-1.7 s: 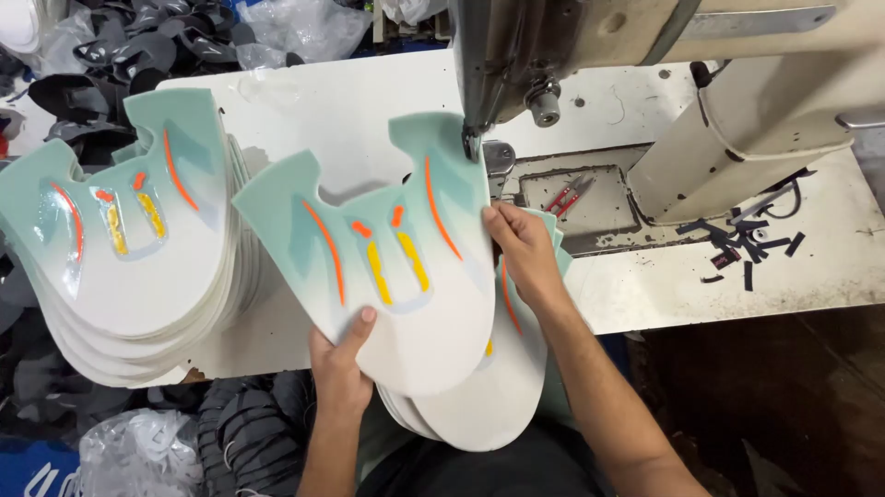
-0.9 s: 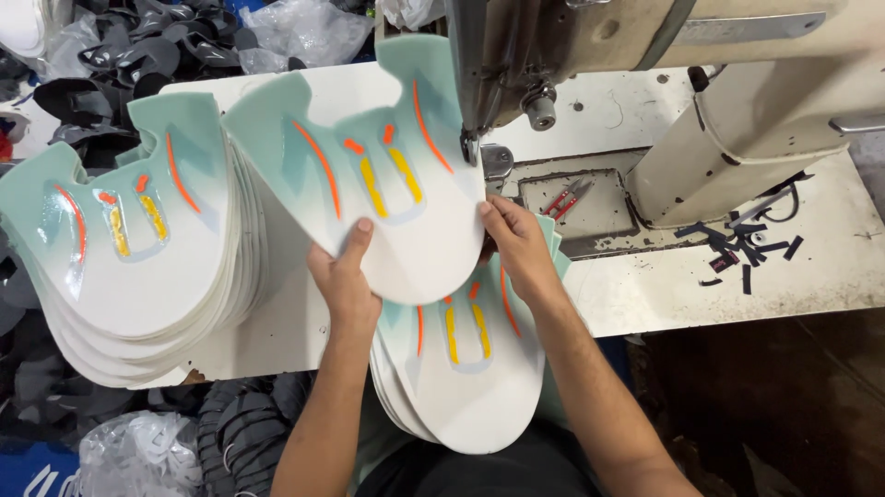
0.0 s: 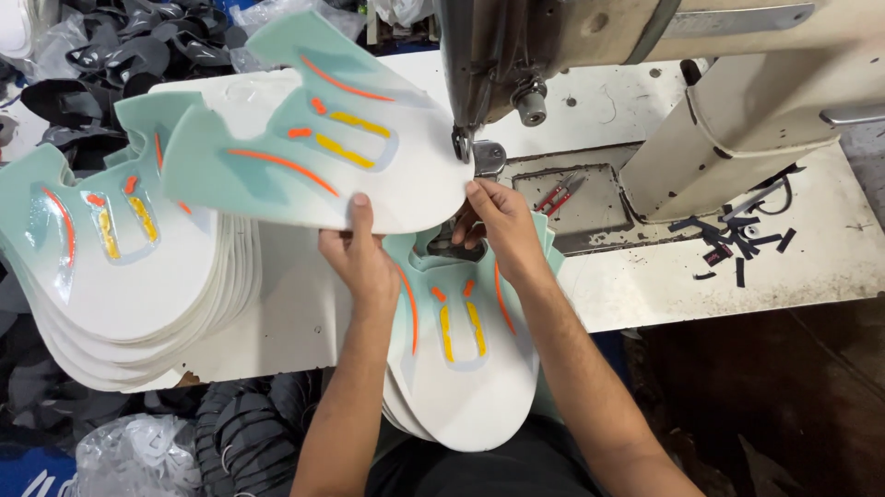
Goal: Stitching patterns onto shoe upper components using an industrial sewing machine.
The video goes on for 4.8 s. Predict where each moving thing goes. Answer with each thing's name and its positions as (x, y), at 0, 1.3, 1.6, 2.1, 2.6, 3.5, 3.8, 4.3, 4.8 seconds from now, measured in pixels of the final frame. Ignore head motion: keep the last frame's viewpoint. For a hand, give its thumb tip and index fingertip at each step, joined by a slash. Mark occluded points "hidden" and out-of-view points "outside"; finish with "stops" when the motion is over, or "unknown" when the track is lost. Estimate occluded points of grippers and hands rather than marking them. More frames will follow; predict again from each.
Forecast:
mint and white shoe upper: (339, 141) (387, 203) (387, 177) (392, 144) (403, 107) (394, 141) stops
mint and white shoe upper: (459, 326) (459, 326) (459, 326) (459, 326) (459, 326) (451, 332) (449, 340) (409, 340) (384, 323)
silver sewing machine lever: (850, 115) (850, 115) (850, 115) (850, 115) (799, 137) (828, 122) (828, 122) (828, 122) (793, 141)
left hand: (358, 200)/(354, 185) (448, 300)/(422, 268) (443, 256)/(418, 226) (444, 188)/(411, 169) (443, 136)/(413, 120) (453, 411)/(403, 353) (405, 394)/(370, 347) (408, 417)/(397, 371) (394, 407)/(381, 367)
right hand: (472, 183)/(460, 210) (470, 200)/(454, 198) (471, 201)/(456, 196) (477, 202)/(472, 211) (765, 145)/(800, 115) (518, 365)/(518, 323) (546, 335)/(556, 295) (485, 278)/(481, 274) (463, 194)/(445, 214)

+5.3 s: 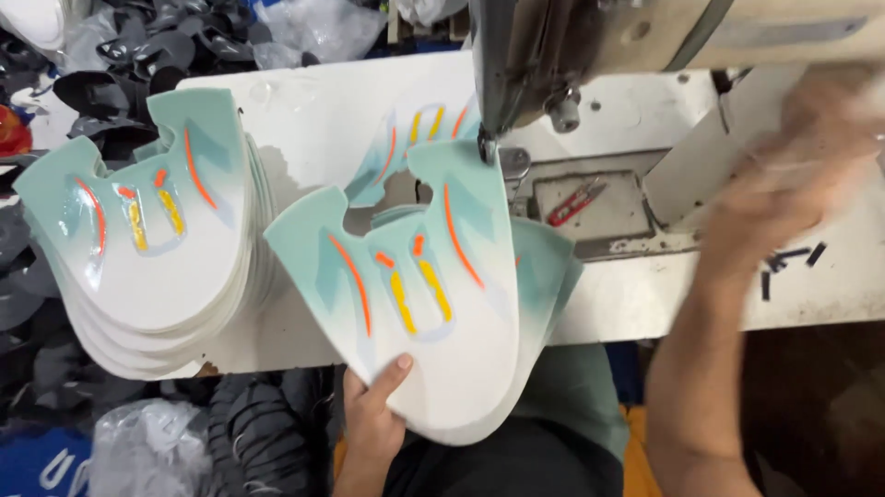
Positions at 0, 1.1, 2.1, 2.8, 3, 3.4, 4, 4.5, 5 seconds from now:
mint and white shoe upper: (425, 131) outside hidden hidden hidden hidden hidden hidden hidden
mint and white shoe upper: (413, 287) (410, 268) (403, 219) (397, 149) (389, 135) (369, 131) (359, 189) (413, 223) (410, 190)
silver sewing machine lever: (802, 155) hidden outside stops
left hand: (405, 361)/(395, 327) (406, 349)/(394, 317) (381, 270)/(373, 244) (382, 196)/(365, 173) (383, 185)/(361, 164) (380, 195)/(372, 177) (433, 247)/(416, 228) (443, 345)/(421, 298) (459, 275)/(427, 243)
right hand: (782, 149)/(767, 137) (512, 95)/(512, 85) (499, 191)/(481, 197) (497, 182)/(477, 198) (496, 184)/(478, 202) (497, 180)/(484, 207) (453, 220)/(445, 209) (494, 186)/(474, 192) (498, 195)/(482, 198)

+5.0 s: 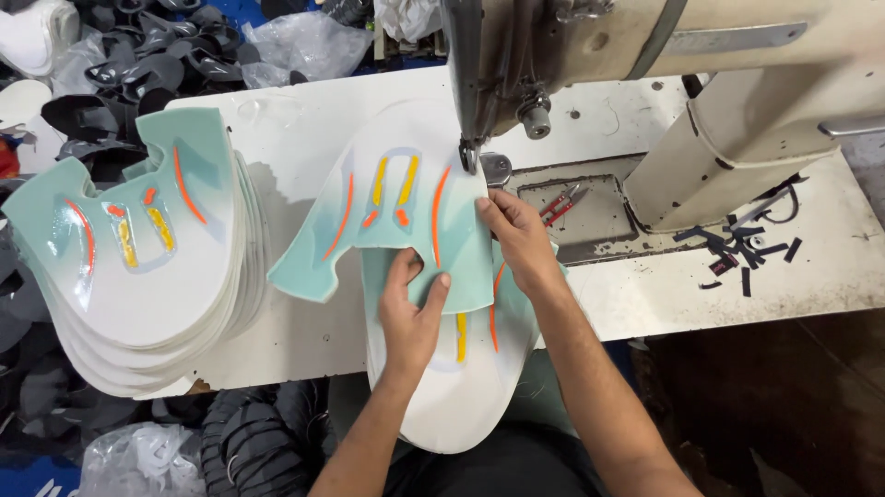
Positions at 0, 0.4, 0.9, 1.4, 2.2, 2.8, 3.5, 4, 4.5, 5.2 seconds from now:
mint and white shoe upper: (391, 191) (388, 170) (401, 132) (410, 142) (412, 133) (412, 133) (412, 133) (412, 133) (421, 25) hidden
mint and white shoe upper: (454, 333) (454, 333) (454, 333) (454, 333) (426, 318) (400, 288) (403, 256) (396, 273) (384, 262) (391, 224)
silver sewing machine lever: (849, 127) (849, 127) (849, 127) (789, 156) (818, 126) (818, 126) (797, 158) (843, 120) stops
left hand: (446, 277)/(416, 248) (439, 222)/(410, 197) (438, 166)/(411, 145) (416, 184)/(404, 167) (416, 389)/(353, 353) (381, 391)/(384, 355) (390, 346)/(379, 314) (392, 359)/(381, 331) (379, 348)/(368, 319) (371, 282)/(360, 258)
right hand: (481, 201)/(467, 204) (481, 222)/(472, 224) (515, 205)/(508, 194) (760, 165)/(830, 145) (514, 304)/(514, 269) (476, 196)/(460, 222) (768, 164)/(814, 137) (578, 159)/(574, 108) (499, 119)/(503, 133) (481, 225)/(470, 245)

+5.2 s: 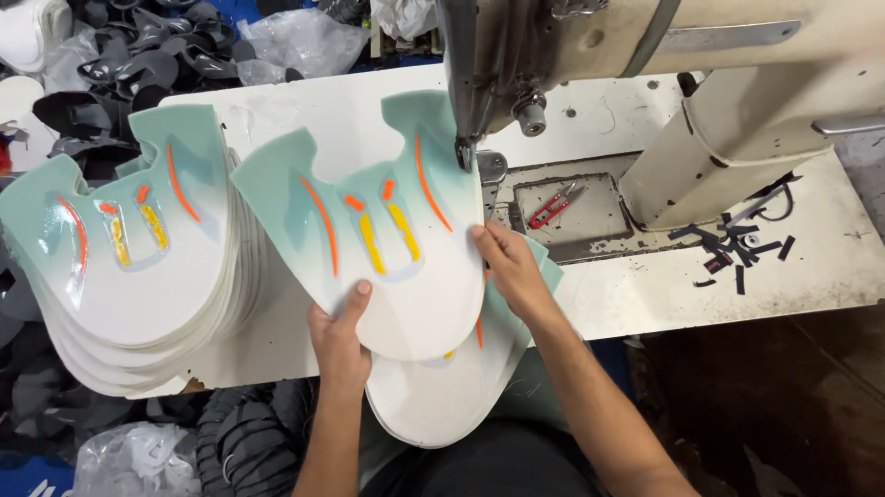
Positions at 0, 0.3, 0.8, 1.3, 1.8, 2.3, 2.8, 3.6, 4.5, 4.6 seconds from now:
mint and white shoe upper: (383, 231) (381, 199) (375, 138) (341, 136) (337, 192) (388, 231) (389, 191) (381, 141) (397, 124) (403, 130)
left hand: (366, 285)/(355, 261) (370, 251)/(355, 225) (364, 187)/(348, 170) (366, 198)/(355, 179) (420, 267)/(419, 254) (426, 337)/(415, 300) (435, 281)/(412, 247) (430, 188)/(401, 166) (428, 155)/(424, 145) (431, 156)/(424, 149)
right hand: (476, 227)/(466, 247) (476, 199)/(460, 215) (472, 196)/(454, 215) (471, 185)/(456, 210) (439, 224)/(426, 218) (471, 203)/(457, 209) (472, 205)/(456, 204) (477, 203)/(464, 211) (792, 170)/(853, 131) (788, 159)/(843, 124)

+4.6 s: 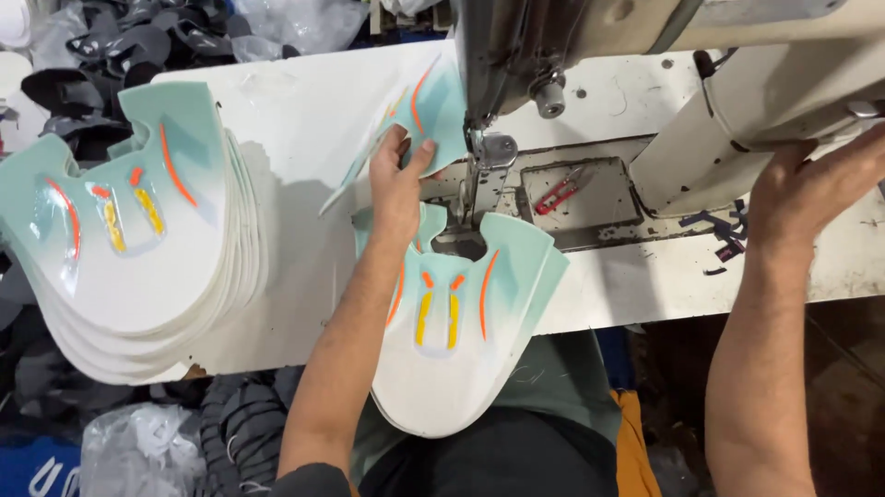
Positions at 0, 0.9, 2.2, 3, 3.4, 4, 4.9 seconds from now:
mint and white shoe upper: (401, 116) (408, 117) (391, 132) (391, 132) (391, 132) (391, 132) (425, 67)
mint and white shoe upper: (438, 312) (438, 312) (444, 327) (414, 339) (401, 314) (385, 280) (402, 267)
silver sewing machine lever: (860, 113) (827, 137) hidden (848, 110) (848, 110) (813, 125) (846, 115)
left hand: (430, 143)/(423, 136) (433, 143)/(421, 122) (404, 404)/(399, 359) (399, 435)/(393, 377) (395, 401)/(379, 354) (377, 356)/(360, 321) (397, 348)/(383, 312)
right hand: (808, 141)/(872, 102) (777, 136)/(832, 122) (518, 307)/(529, 278) (491, 213)/(476, 228) (471, 180)/(457, 194) (788, 121)/(815, 105) (472, 104)/(477, 71)

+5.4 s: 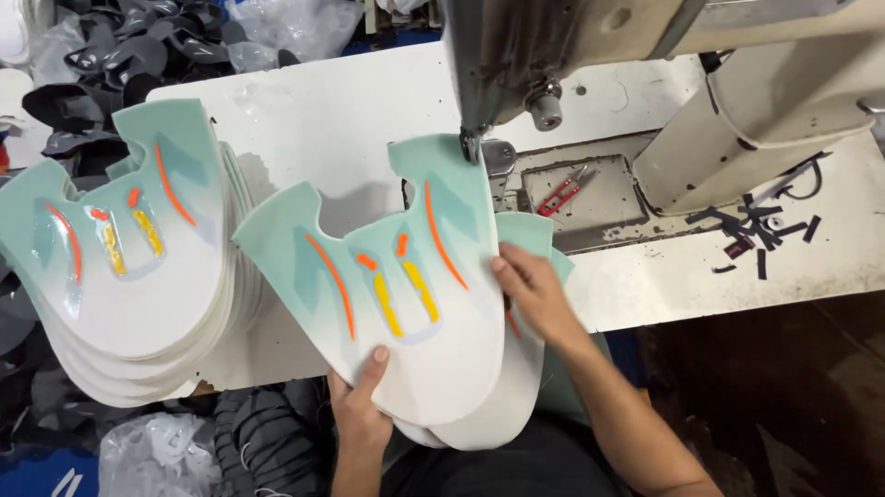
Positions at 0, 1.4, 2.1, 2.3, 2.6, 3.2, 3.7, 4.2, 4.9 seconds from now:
mint and white shoe upper: (398, 287) (376, 129) (343, 153) (344, 180) (367, 229) (392, 189) (385, 148) (376, 121) (398, 136)
left hand: (381, 352)/(365, 320) (367, 187)/(347, 166) (397, 238)/(396, 222) (428, 256)/(417, 244) (378, 307)/(411, 282) (445, 293)/(415, 256) (443, 225)/(410, 194) (436, 167)/(403, 142) (414, 185)/(399, 162)
right hand: (495, 262)/(484, 261) (485, 181)/(468, 207) (489, 182)/(472, 211) (471, 206)/(459, 218) (470, 218)/(453, 215) (486, 199)/(468, 202) (486, 198)/(468, 193) (492, 180)/(474, 194) (794, 158)/outside

